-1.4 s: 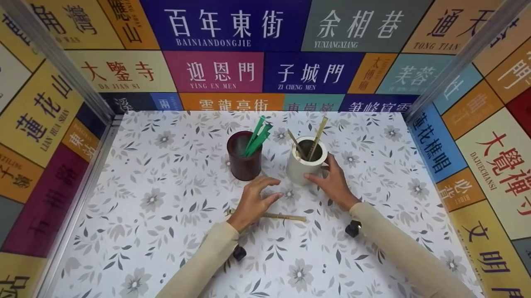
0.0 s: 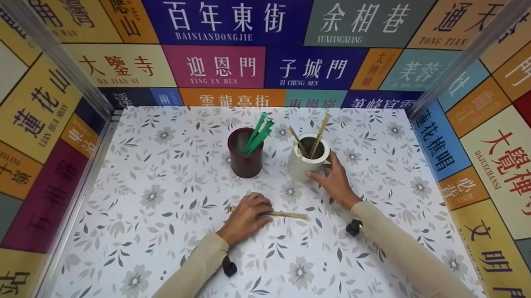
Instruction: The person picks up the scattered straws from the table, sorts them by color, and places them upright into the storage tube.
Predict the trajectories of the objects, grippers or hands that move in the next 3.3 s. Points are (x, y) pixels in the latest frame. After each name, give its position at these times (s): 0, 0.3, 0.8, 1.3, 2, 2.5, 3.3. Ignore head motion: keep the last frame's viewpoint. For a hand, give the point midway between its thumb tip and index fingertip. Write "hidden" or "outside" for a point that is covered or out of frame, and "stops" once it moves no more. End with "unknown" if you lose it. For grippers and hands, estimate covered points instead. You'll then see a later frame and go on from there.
gold paper-wrapped straw: (267, 213) (268, 214) (268, 212) (280, 201) (310, 174) (326, 147) (310, 129)
left hand: (279, 211) (279, 211) (277, 207) (290, 197) (322, 168) (333, 143) (316, 125)

